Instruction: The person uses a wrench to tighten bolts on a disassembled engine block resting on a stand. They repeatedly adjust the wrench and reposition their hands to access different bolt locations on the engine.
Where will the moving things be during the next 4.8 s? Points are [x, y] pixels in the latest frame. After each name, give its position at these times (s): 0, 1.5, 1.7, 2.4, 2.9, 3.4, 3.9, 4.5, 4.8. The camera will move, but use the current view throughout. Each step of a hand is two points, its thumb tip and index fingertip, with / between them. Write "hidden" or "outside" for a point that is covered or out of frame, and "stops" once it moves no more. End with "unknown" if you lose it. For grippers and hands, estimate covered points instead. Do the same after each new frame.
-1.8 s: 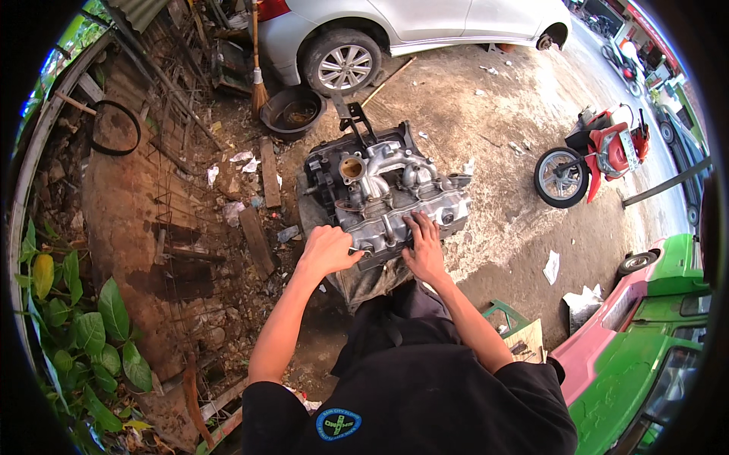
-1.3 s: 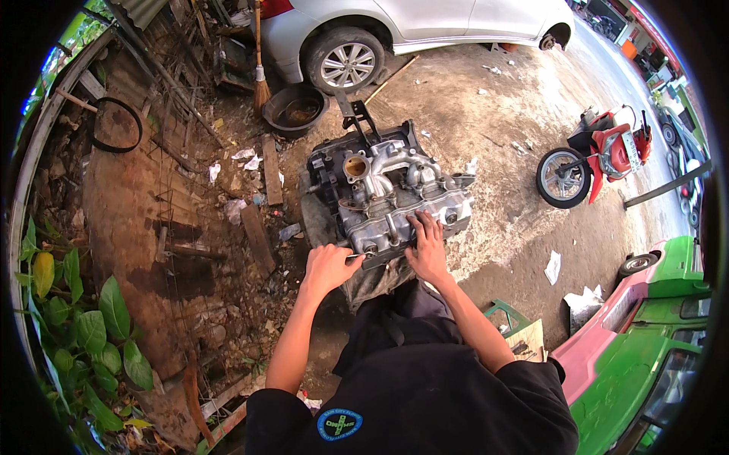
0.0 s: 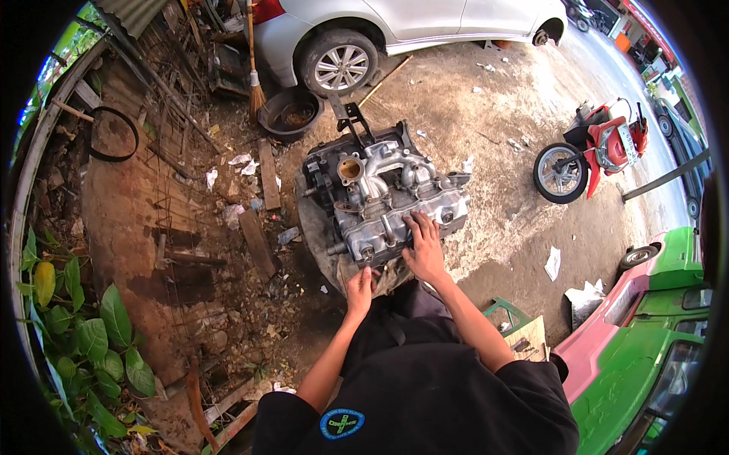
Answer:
small metal wrench: [367, 273] [355, 256] [355, 256] [363, 260] [358, 259] [360, 270] [371, 279] [353, 258] [354, 257]
left hand: [367, 267]/[377, 277] [348, 262]/[353, 255] [347, 262]/[352, 256] [357, 268]/[360, 262] [352, 265]/[356, 258] [361, 268]/[357, 274] [366, 274]/[376, 281] [349, 259]/[347, 257] [352, 260]/[348, 259]

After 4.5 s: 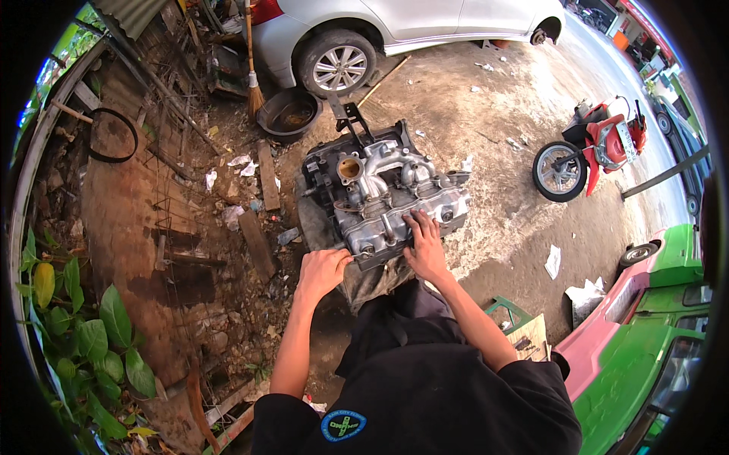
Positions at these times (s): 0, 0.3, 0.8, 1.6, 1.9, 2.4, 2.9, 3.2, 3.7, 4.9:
small metal wrench: [353, 257] [355, 256] [359, 259] [355, 272] [353, 261] [358, 255] [380, 268] [371, 277] [355, 260] [362, 285]
left hand: [349, 258]/[347, 256] [352, 259]/[348, 258] [356, 263]/[350, 265] [354, 276]/[355, 277] [353, 266]/[351, 261] [357, 260]/[353, 258] [376, 262]/[389, 268] [370, 274]/[375, 276] [351, 262]/[348, 260] [357, 280]/[365, 284]
right hand: [409, 248]/[407, 215] [409, 248]/[407, 215] [408, 248]/[407, 215] [409, 247]/[407, 215] [408, 247]/[407, 215] [408, 247]/[407, 215] [409, 248]/[408, 215] [409, 247]/[407, 215] [408, 247]/[407, 214] [395, 255]/[399, 235]

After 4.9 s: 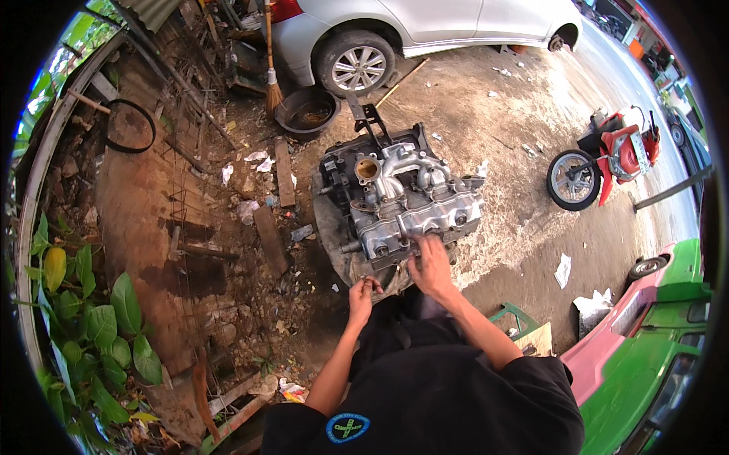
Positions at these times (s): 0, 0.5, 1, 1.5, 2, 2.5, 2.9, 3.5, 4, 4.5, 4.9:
small metal wrench: [374, 284] [369, 289] [359, 243] [376, 242] [373, 245] [370, 243] [370, 242] [391, 268] [455, 329] [480, 370] [494, 382]
small metal bolt: hidden hidden [384, 261] [384, 258] [386, 258] [382, 251] [427, 307] [412, 312] [458, 359] [479, 400] [492, 408]
left hand: [369, 279]/[376, 283] [360, 282]/[369, 286] [362, 242]/[370, 250] [374, 234]/[377, 246] [368, 232]/[373, 245] [368, 233]/[370, 245] [369, 232]/[372, 244] [395, 274]/[397, 274] [456, 334]/[454, 332] [480, 376]/[479, 374] [496, 385]/[494, 384]
right hand: [408, 256]/[413, 236] [377, 257]/[388, 252] [387, 264]/[391, 258] [392, 262]/[387, 259] [393, 271]/[388, 263] [391, 265]/[386, 259] [433, 312]/[425, 304] [418, 311]/[412, 309] [461, 376]/[463, 345] [480, 413]/[480, 392] [494, 414]/[493, 403]

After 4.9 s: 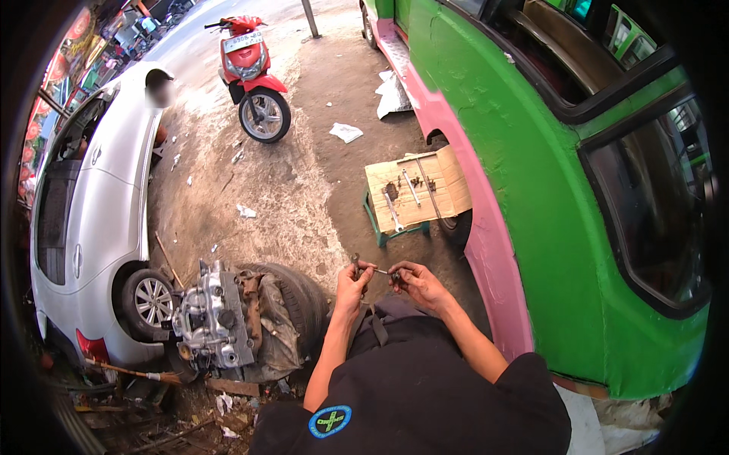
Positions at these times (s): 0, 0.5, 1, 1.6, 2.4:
small metal wrench: [369, 267] [387, 233] [402, 210] [411, 215] [387, 220]
small metal bolt: [393, 274] [401, 247] [438, 217] [441, 217] [407, 217]
left hand: [372, 266]/[373, 266] [388, 229]/[391, 229] [405, 206]/[410, 209] [411, 212]/[417, 216] [383, 221]/[390, 223]
right hand: [401, 272]/[391, 271] [401, 251]/[403, 244] [432, 220]/[435, 218] [442, 218]/[442, 213] [413, 219]/[406, 216]

